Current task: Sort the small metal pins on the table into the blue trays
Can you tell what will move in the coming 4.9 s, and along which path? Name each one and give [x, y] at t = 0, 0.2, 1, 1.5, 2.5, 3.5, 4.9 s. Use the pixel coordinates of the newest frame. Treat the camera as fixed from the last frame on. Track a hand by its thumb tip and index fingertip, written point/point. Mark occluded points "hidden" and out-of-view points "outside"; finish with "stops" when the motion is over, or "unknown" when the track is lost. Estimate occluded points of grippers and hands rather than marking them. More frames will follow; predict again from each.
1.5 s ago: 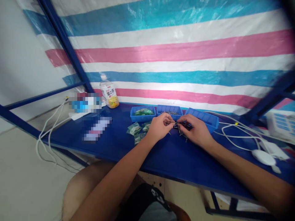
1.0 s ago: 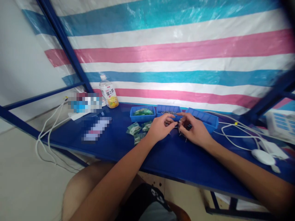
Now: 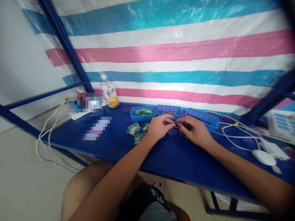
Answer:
left hand: [174, 125]/[175, 119] [174, 125]/[175, 118] [170, 127]/[173, 125] [170, 126]/[172, 126] [172, 125]/[173, 125] [175, 125]/[178, 122] [174, 124]/[171, 122]
right hand: [180, 125]/[176, 122] [179, 126]/[176, 126] [182, 114]/[180, 119] [178, 131]/[184, 129] [181, 125]/[179, 124] [179, 127]/[178, 123] [181, 124]/[178, 118]

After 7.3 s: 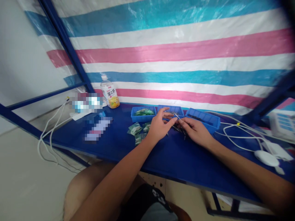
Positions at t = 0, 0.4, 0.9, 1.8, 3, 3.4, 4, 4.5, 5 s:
left hand: [177, 120]/[171, 110] [174, 117]/[170, 109] [173, 117]/[171, 109] [176, 122]/[178, 117] [177, 123]/[179, 119] [177, 124]/[180, 119] [176, 125]/[174, 121] [178, 125]/[177, 118] [177, 124]/[179, 122]
right hand: [179, 123]/[178, 128] [180, 122]/[182, 128] [179, 129]/[173, 127] [182, 122]/[182, 118] [182, 123]/[180, 121] [178, 127]/[178, 124] [181, 125]/[179, 122] [181, 128]/[179, 120] [179, 127]/[181, 126]

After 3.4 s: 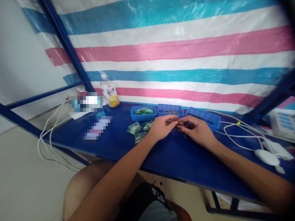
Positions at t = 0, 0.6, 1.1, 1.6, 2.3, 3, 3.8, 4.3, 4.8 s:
pile of small metal pins: [179, 128] [179, 128] [179, 128] [179, 128] [179, 128] [179, 128] [173, 126] [174, 126] [179, 127]
left hand: [177, 123]/[180, 119] [176, 124]/[174, 120] [178, 124]/[177, 117] [177, 123]/[179, 121] [176, 124]/[174, 121] [173, 116]/[171, 111] stops
right hand: [178, 126]/[178, 123] [181, 124]/[179, 121] [181, 128]/[179, 119] [179, 126]/[181, 125] [181, 126]/[177, 126] [179, 116]/[181, 123] [174, 133]/[166, 129] [176, 131]/[173, 131] [181, 126]/[175, 121]

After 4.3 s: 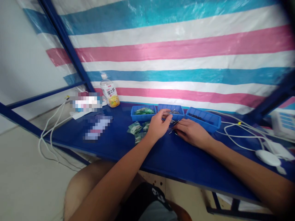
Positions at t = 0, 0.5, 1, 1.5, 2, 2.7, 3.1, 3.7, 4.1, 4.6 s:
left hand: [172, 116]/[171, 111] [172, 116]/[172, 113] [178, 123]/[181, 119] [178, 122]/[181, 118] [178, 121]/[181, 119] [177, 121]/[180, 119] [176, 122]/[173, 121] [179, 125]/[177, 120] [174, 123]/[180, 120] [175, 123]/[175, 121]
right hand: [177, 131]/[173, 131] [181, 126]/[175, 121] [181, 123]/[180, 122] [182, 121]/[181, 120] [182, 122]/[180, 115] [180, 126]/[178, 125] [181, 123]/[180, 122] [181, 128]/[180, 122] [181, 125]/[180, 123] [179, 127]/[177, 122]

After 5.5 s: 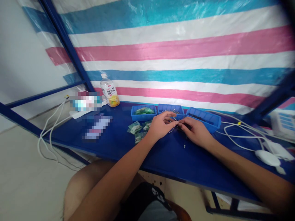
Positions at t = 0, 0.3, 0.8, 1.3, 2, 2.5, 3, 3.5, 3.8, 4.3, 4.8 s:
small metal pin: [185, 144] [185, 144] [185, 144] [185, 144] [175, 130] hidden hidden hidden hidden hidden hidden
left hand: [177, 123]/[176, 117] [173, 125]/[175, 123] [174, 128]/[175, 125] [174, 127]/[175, 126] [173, 124]/[175, 123] [182, 133]/[179, 124] [182, 139]/[182, 122] [179, 133]/[179, 125] [180, 130]/[180, 123] [178, 124]/[179, 125] [176, 124]/[181, 123]
right hand: [180, 124]/[178, 126] [184, 117]/[182, 120] [182, 113]/[184, 122] [190, 147]/[195, 142] [177, 132]/[180, 133] [191, 137]/[184, 127] [182, 132]/[176, 130] [182, 127]/[180, 124] [182, 123]/[183, 119] [181, 123]/[182, 121] [179, 126]/[181, 125]

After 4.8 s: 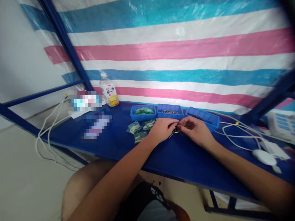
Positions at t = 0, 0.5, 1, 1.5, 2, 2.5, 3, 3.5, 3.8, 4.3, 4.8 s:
left hand: [176, 124]/[181, 123] [174, 124]/[178, 124] [174, 125]/[177, 124] [177, 124]/[181, 121] [175, 125]/[174, 124] [177, 127]/[176, 124] [180, 127]/[177, 117] [176, 123]/[181, 120] [178, 125]/[180, 120] [175, 123]/[175, 122] [175, 125]/[175, 119]
right hand: [178, 125]/[181, 125] [181, 128]/[177, 127] [183, 127]/[179, 125] [181, 124]/[181, 124] [181, 124]/[181, 121] [181, 127]/[180, 126] [181, 129]/[178, 120] [181, 125]/[179, 124] [180, 126]/[177, 124] [181, 125]/[179, 121] [181, 126]/[178, 125]

